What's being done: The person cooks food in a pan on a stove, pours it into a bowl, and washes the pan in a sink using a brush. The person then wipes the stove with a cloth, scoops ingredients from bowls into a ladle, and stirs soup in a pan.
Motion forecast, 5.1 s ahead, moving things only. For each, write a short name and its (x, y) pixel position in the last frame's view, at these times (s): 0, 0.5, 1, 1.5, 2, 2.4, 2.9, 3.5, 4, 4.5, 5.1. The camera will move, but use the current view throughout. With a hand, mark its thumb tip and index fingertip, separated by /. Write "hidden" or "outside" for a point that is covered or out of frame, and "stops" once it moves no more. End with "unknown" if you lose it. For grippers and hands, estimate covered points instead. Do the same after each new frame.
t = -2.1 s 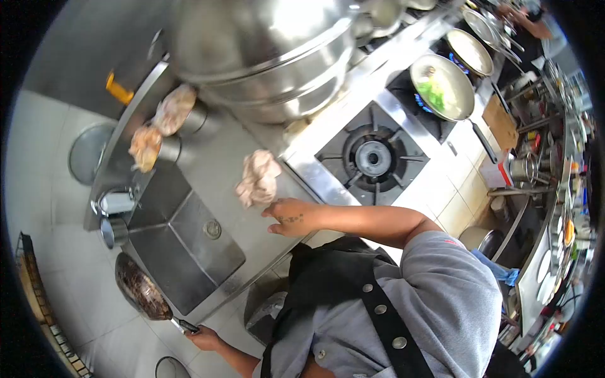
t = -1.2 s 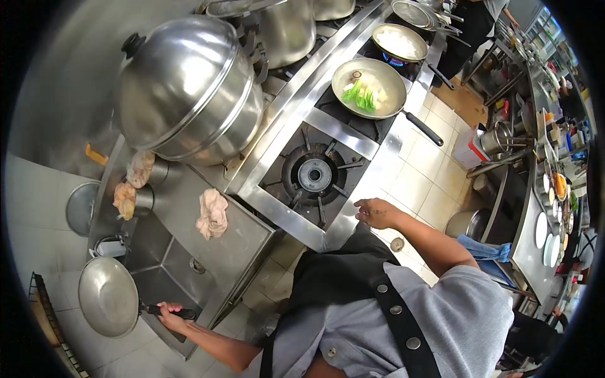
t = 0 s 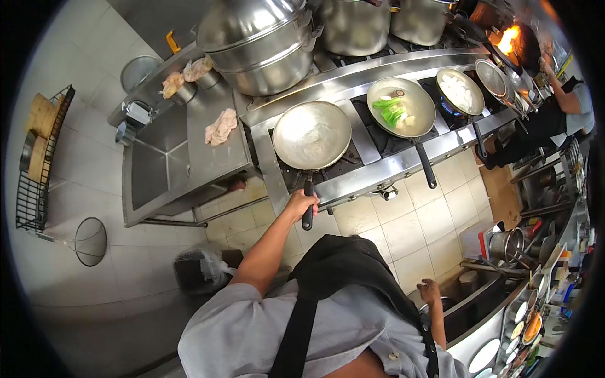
empty metal frying pan with black handle: (312, 137) (311, 137) (316, 138) (319, 138) (314, 133) (340, 83) (502, 210) (440, 169) (421, 160) (423, 164) (423, 164)
left hand: (319, 201)/(315, 199) (326, 201)/(324, 205) (304, 275)/(297, 275) (320, 218)/(307, 217) (320, 193)/(317, 197) (340, 174)/(331, 180) (466, 235)/(463, 233) (428, 196)/(427, 196) (413, 173)/(407, 175) (436, 225)/(427, 219) (420, 222)/(414, 222)
right hand: (418, 286)/(422, 282) (408, 325)/(407, 325) (420, 325)/(415, 324) (423, 308)/(418, 308) (445, 304)/(443, 304) (440, 293)/(437, 295) (453, 272)/(452, 272) (421, 290)/(420, 291) (427, 281)/(426, 283) (441, 280)/(441, 282) (470, 280)/(472, 280)

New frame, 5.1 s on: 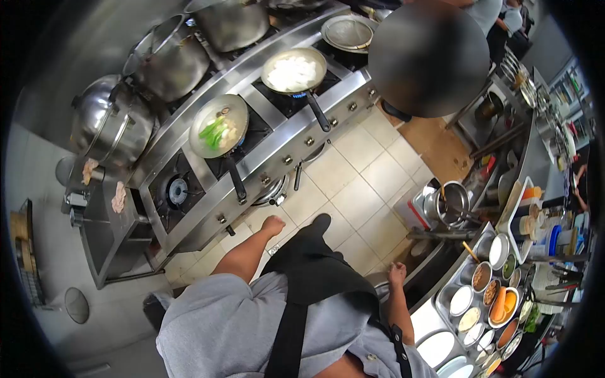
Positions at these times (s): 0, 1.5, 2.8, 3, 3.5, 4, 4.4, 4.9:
pale pink cloth: (119, 198) (118, 196) (104, 271) (99, 279) (87, 220) (117, 214) (107, 193) (94, 224)
left hand: (285, 225)/(282, 226) (117, 198)/(113, 196) (103, 268)/(101, 269) (94, 269)/(94, 271) (84, 222)/(83, 221) (102, 218)/(104, 214) (98, 234)/(100, 233) (85, 224)/(88, 220)
right hand: (392, 264)/(397, 263) (228, 249)/(233, 245) (154, 221)/(156, 213) (135, 230)/(136, 223) (106, 228)/(106, 221) (113, 227)/(109, 212) (103, 201)/(99, 193) (88, 227)/(90, 220)

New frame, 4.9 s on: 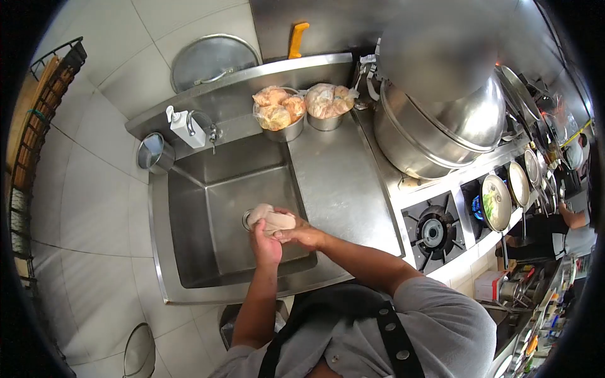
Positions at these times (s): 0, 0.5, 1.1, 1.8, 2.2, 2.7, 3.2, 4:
pale pink cloth: (269, 220) (283, 246) (379, 229) (454, 209) (460, 183) (405, 199) (398, 254) (406, 231)
left hand: (263, 220)/(266, 211) (283, 250)/(276, 231) (292, 267)/(288, 255) (303, 270)/(296, 265) (339, 312)/(330, 311) (347, 311)/(339, 310) (364, 307)/(355, 304) (409, 291)/(401, 286)
right hand: (277, 231)/(275, 212) (283, 260)/(284, 255) (288, 263)/(286, 256) (448, 214)/(456, 204) (456, 190)/(455, 187) (406, 207)/(405, 205) (396, 263)/(395, 258) (402, 242)/(402, 235)

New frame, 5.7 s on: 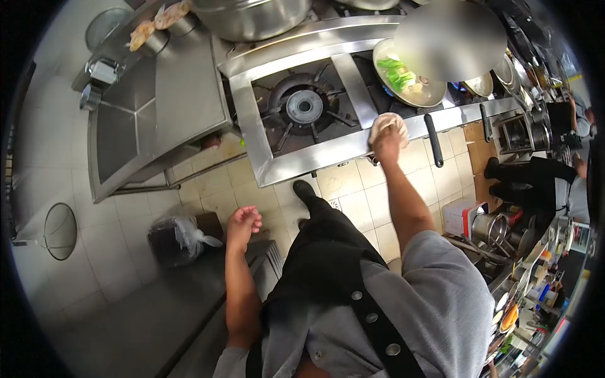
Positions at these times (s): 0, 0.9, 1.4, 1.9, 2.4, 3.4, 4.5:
pale pink cloth: (389, 129) (350, 82) (247, 143) (188, 107) (184, 105) (184, 105) hidden
left hand: (254, 210)/(255, 209) (243, 180)/(244, 179) (241, 136)/(241, 115) (194, 114)/(179, 102) (284, 61)/(285, 43) outside outside
right hand: (377, 137)/(382, 128) (345, 89)/(344, 82) (286, 148)/(294, 123) (388, 262)/(394, 262) (381, 292)/(382, 288) (426, 270)/(424, 270) (440, 266)/(441, 265)

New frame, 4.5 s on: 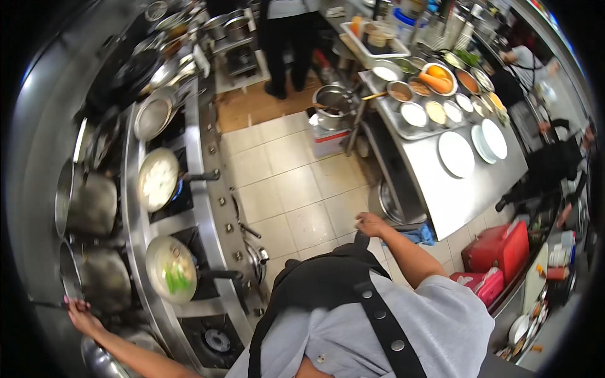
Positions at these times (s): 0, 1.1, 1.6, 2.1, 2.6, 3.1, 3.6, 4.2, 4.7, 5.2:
long metal ladle with wooden grip: (52, 304) (432, 122) (451, 119) (464, 123) (423, 118) (423, 124) (429, 123) (427, 128) stops
small metal spoon: hidden (471, 110) (469, 115) (471, 100) (461, 109) (457, 107) stops
left hand: (69, 300)/(68, 295) (466, 196)/(440, 182) (477, 178)/(452, 167) (476, 168)/(456, 163) (457, 194)/(426, 180) (452, 198)/(425, 184) (457, 198)/(432, 183) (454, 207)/(430, 192) stops
right hand: (357, 228)/(357, 222) (474, 108)/(469, 109) (474, 112)/(468, 114) (480, 98)/(473, 98) (466, 106)/(459, 108) (460, 104)/(454, 107) stops

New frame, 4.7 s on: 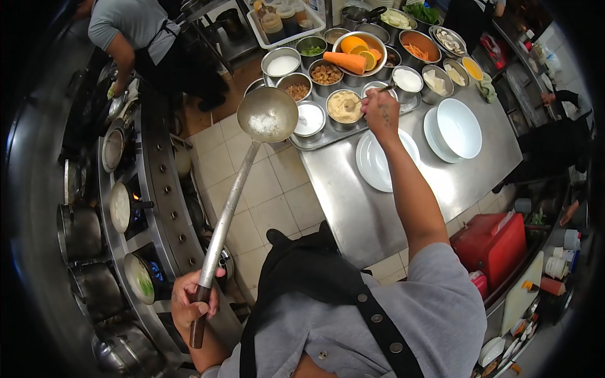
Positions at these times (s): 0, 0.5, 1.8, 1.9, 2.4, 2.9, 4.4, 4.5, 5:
long metal ladle with wooden grip: (243, 176) (242, 177) (217, 198) (216, 200) (225, 211) (230, 202) (175, 235) (138, 269) (107, 267)
small metal spoon: (368, 97) (368, 96) (329, 104) (329, 105) (284, 113) (411, 86) hidden hidden hidden
left hand: (206, 308)/(219, 270) (206, 308)/(219, 270) (200, 311)/(210, 276) (199, 311)/(211, 276) (206, 315)/(219, 282) (204, 316)/(218, 284) (167, 324)/(181, 295) (155, 323)/(159, 297) (134, 291)/(132, 272)
right hand: (373, 91)/(366, 96) (373, 92)/(365, 95) (332, 96)/(328, 102) (337, 95)/(332, 101) (296, 103)/(292, 107) (412, 81)/(406, 84) (365, 94)/(362, 86) (361, 84)/(394, 84) (142, 291)/(143, 284)

